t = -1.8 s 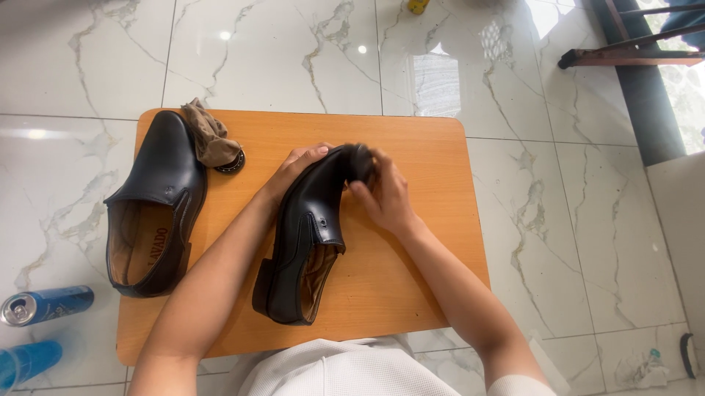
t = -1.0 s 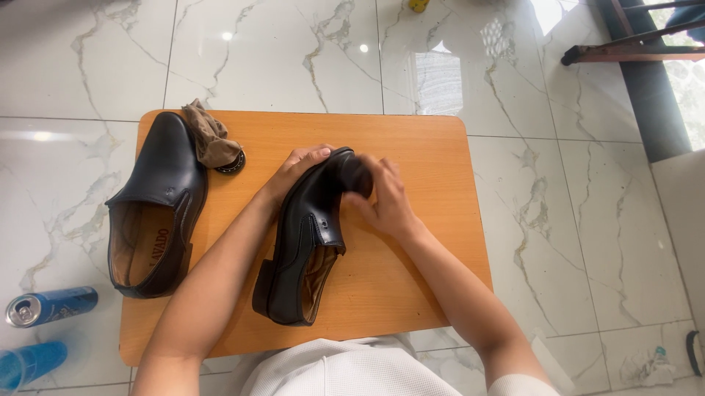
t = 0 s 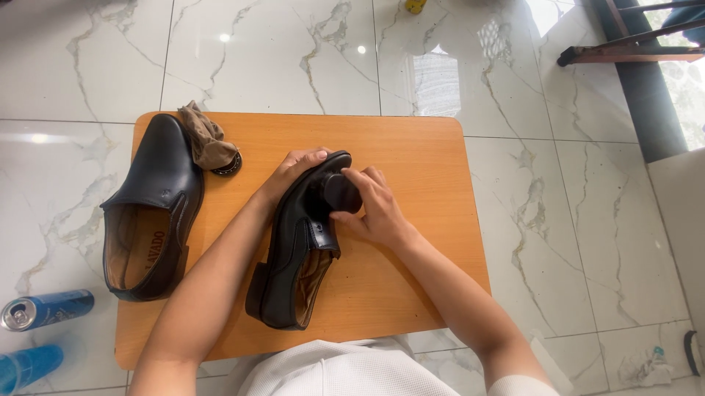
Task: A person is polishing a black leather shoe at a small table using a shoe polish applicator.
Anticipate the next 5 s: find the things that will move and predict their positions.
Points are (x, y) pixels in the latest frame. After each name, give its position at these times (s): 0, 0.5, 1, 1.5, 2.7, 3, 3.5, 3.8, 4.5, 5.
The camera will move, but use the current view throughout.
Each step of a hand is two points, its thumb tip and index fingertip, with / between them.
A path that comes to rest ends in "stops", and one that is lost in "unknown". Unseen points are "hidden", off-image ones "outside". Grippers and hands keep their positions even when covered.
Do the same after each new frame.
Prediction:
black leather slip-on shoe: (300, 235) (301, 233) (299, 231) (302, 229) (311, 233) (312, 231) (313, 234) stops
round black polish applicator brush: (340, 191) (361, 163) (334, 190) (353, 168) (349, 176) (351, 173) (342, 188) (340, 192) (354, 171) (342, 202)
left hand: (331, 152)/(343, 164) (335, 145)/(345, 166) (332, 143)/(327, 167) (330, 141)/(328, 166) (323, 149)/(340, 154) (323, 148)/(340, 152) (322, 151)/(338, 154) (324, 152)/(340, 153) (331, 153)/(344, 154) (337, 156)/(346, 158)
right hand: (333, 209)/(350, 164) (347, 190)/(363, 147) (338, 205)/(344, 160) (352, 185)/(357, 149) (342, 200)/(349, 155) (340, 198)/(353, 151) (335, 213)/(343, 161) (336, 212)/(344, 158) (345, 196)/(353, 151) (331, 228)/(339, 173)

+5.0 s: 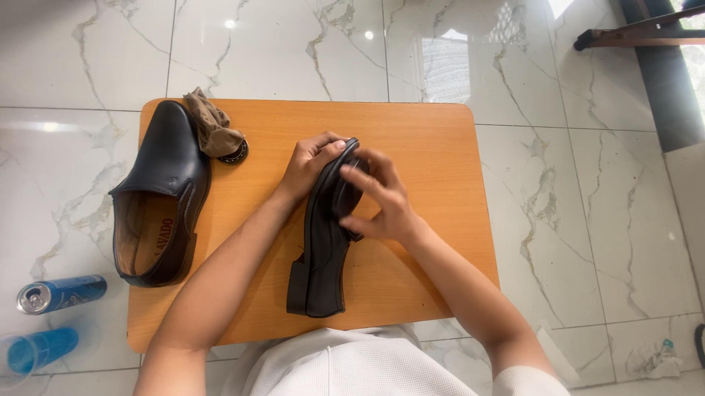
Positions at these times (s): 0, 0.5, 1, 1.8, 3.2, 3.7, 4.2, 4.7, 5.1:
black leather slip-on shoe: (324, 225) (322, 228) (318, 226) (316, 228) (318, 225) (311, 219) stops
round black polish applicator brush: (348, 190) (358, 170) (342, 209) (339, 211) (351, 173) (346, 179) (362, 159) (356, 163) (347, 174)
left hand: (343, 143)/(352, 145) (344, 144)/(353, 148) (347, 143)/(356, 147) (345, 145)/(355, 146) (334, 140)/(350, 140) (330, 139)/(344, 148) (333, 152)/(350, 150) stops
right hand: (337, 216)/(345, 161) (347, 200)/(356, 151) (332, 237)/(333, 183) (330, 240)/(331, 187) (344, 199)/(351, 151) (339, 196)/(351, 150) (350, 180)/(365, 137) (343, 186)/(358, 141) (339, 194)/(351, 147)

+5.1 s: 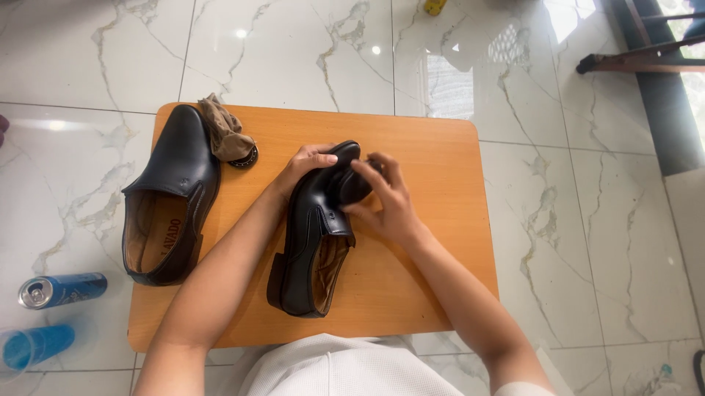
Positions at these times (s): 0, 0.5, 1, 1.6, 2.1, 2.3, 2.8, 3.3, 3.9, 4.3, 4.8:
round black polish applicator brush: (354, 184) (390, 159) (366, 168) (369, 168) (369, 169) (368, 175) (370, 167) (371, 169) (367, 163) (365, 165) (350, 179)
left hand: (337, 161)/(352, 157) (340, 162)/(357, 157) (339, 160)/(357, 153) (343, 161)/(363, 153) (346, 160)/(366, 153) (344, 159)/(366, 151) (348, 157)/(368, 151) (348, 159)/(369, 153) (358, 149)/(362, 142) stops
right hand: (344, 203)/(359, 158) (398, 168)/(402, 145) (353, 183)/(367, 148) (364, 171)/(367, 149) (367, 168)/(369, 153) (362, 177)/(366, 155) (364, 171)/(367, 150) (365, 171)/(368, 151) (351, 180)/(360, 140) (350, 183)/(356, 142) (341, 196)/(343, 151)

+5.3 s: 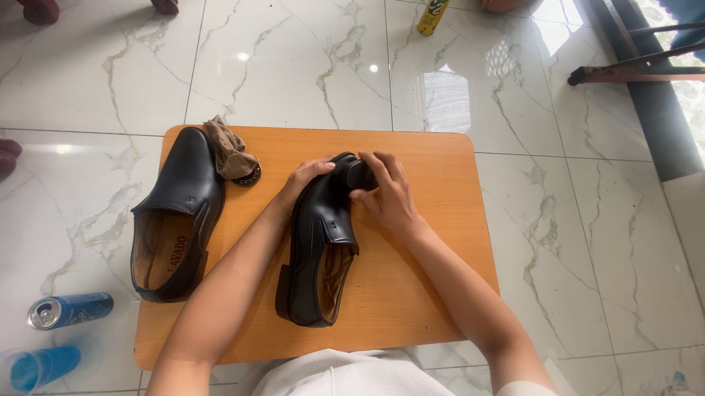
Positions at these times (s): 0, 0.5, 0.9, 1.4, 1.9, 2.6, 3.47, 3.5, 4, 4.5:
round black polish applicator brush: (359, 176) (351, 186) (346, 196) (359, 176) (351, 189) (347, 195) (350, 185) (353, 180) stops
left hand: (356, 161)/(354, 154) (335, 164)/(348, 160) (332, 163)/(339, 172) (335, 161)/(336, 176) (332, 156)/(344, 161) (330, 158)/(341, 142) stops
right hand: (348, 199)/(361, 155) (346, 209)/(349, 163) (342, 216)/(345, 169) (353, 199)/(356, 157) (350, 212)/(346, 171) (346, 215)/(349, 168) (343, 207)/(355, 161) (345, 201)/(358, 157) (344, 205)/(358, 160) (347, 197)/(360, 157)

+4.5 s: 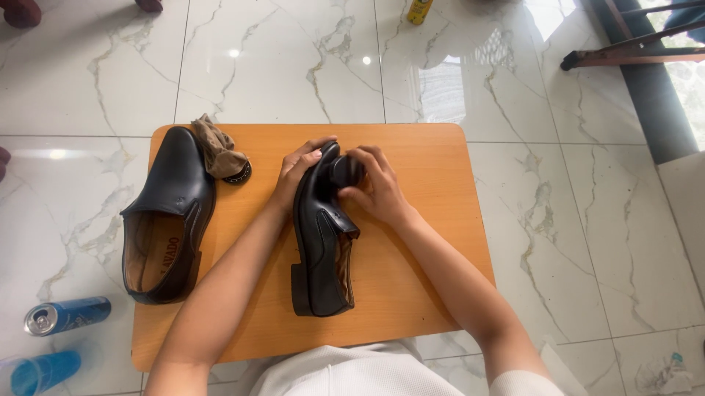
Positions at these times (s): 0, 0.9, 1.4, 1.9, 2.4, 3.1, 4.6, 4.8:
round black polish applicator brush: (346, 172) (342, 181) (361, 155) (343, 183) (355, 164) (348, 168) (355, 166) (355, 168)
left hand: (320, 153)/(335, 138) (319, 151)/(337, 144) (322, 153)/(337, 152) (321, 153)/(335, 152) (322, 152)/(337, 151) (320, 150)/(335, 151) (329, 179)/(338, 160) (331, 174)/(338, 153)
right hand: (338, 191)/(350, 150) (335, 198)/(350, 153) (347, 177)/(366, 139) (337, 200)/(349, 155) (343, 190)/(355, 148) (339, 192)/(352, 149) (342, 188)/(358, 146) (347, 187)/(357, 147)

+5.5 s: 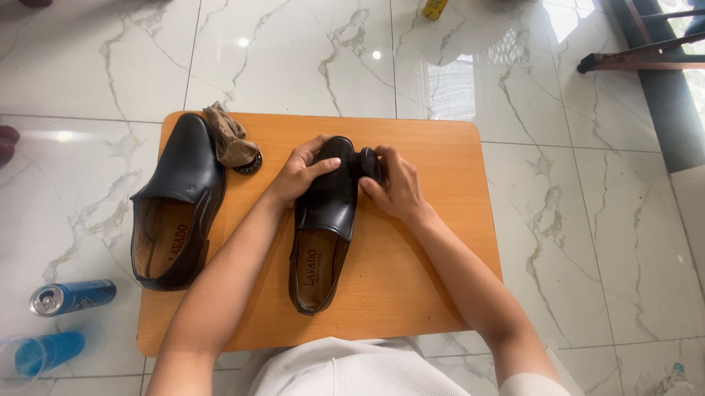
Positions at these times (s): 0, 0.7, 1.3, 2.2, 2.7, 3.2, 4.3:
black leather slip-on shoe: (324, 221) (322, 226) (320, 229) (327, 229) (325, 216) (329, 209) (350, 174)
round black polish applicator brush: (366, 165) (361, 191) (363, 179) (364, 170) (360, 200) (365, 186) (401, 145)
left hand: (342, 158)/(347, 138) (344, 164)/(347, 148) (343, 164)/(345, 150) (346, 166)/(350, 149) (328, 151)/(328, 133) (317, 141)/(315, 125) (339, 159)/(355, 131)
right hand: (357, 185)/(371, 150) (353, 204)/(359, 165) (355, 189)/(364, 158) (358, 178)/(364, 146) (358, 208)/(355, 171) (360, 215)/(355, 174) (414, 156)/(409, 121)

